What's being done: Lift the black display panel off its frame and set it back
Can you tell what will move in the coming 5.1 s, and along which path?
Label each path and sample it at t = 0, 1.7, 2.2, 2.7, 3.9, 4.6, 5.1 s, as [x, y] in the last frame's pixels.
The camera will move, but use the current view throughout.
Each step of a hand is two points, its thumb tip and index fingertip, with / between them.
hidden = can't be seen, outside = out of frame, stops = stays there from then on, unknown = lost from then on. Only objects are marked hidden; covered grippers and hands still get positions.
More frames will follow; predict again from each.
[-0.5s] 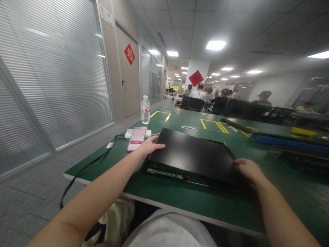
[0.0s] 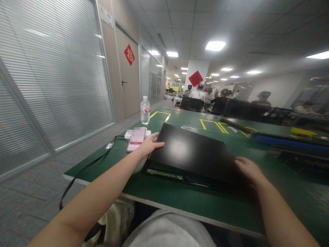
black display panel: [195, 153] [215, 146] [235, 150] [253, 153] [251, 154] [249, 152] [242, 146]
left hand: [167, 144]/[165, 134] [164, 138]/[163, 133] [165, 155]/[164, 144] [165, 157]/[165, 146] [164, 158]/[164, 148] [164, 157]/[164, 147] [165, 147]/[164, 139]

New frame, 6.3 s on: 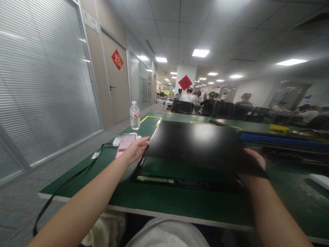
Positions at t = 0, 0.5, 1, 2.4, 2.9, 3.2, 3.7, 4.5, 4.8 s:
black display panel: [199, 143] [190, 146] [179, 147] [184, 153] stops
left hand: [149, 139]/[150, 138] [147, 138]/[151, 133] [144, 138]/[149, 133] [151, 146]/[154, 140] [152, 149]/[155, 145] stops

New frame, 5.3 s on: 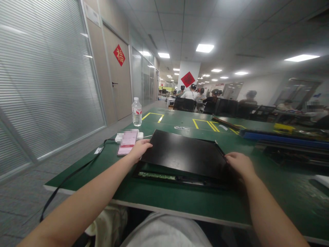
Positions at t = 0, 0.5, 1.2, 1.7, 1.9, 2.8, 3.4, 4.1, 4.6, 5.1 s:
left hand: [154, 147]/[156, 143] [153, 145]/[156, 142] [152, 151]/[151, 153] [152, 150]/[151, 152] [152, 151]/[151, 153] [148, 150]/[152, 151] [145, 152]/[152, 152] [146, 149]/[152, 152] [153, 152]/[152, 148] [156, 171]/[163, 152]

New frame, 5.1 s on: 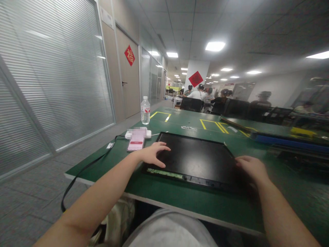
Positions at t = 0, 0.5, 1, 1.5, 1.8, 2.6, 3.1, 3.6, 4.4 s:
left hand: [163, 168]/[170, 151] [161, 171]/[172, 154] [162, 170]/[172, 155] [158, 150]/[162, 146] [157, 148]/[162, 146] [155, 147]/[161, 142] [160, 142]/[161, 136] [163, 144]/[160, 137] [162, 146]/[164, 138]

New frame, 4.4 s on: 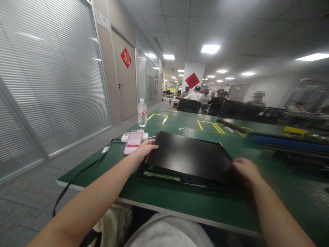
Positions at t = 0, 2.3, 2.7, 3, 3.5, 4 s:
black display panel: [189, 155] hidden hidden [255, 154] [252, 152] [250, 152]
left hand: [159, 148]/[161, 140] [162, 149]/[160, 142] [162, 157]/[162, 149] [162, 158]/[162, 150] stops

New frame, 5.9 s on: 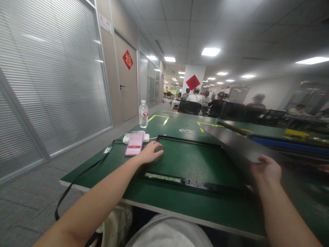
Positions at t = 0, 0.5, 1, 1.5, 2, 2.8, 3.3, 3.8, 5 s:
black display panel: hidden [210, 145] [189, 146] [187, 149] [189, 151] [189, 152] [190, 153] stops
left hand: [163, 152]/[163, 147] [154, 134]/[160, 137] [153, 135]/[156, 132] [156, 139]/[157, 132] [158, 143]/[159, 136] [159, 144]/[159, 137] [160, 145]/[160, 138] [161, 146]/[161, 139] [159, 149]/[161, 141]

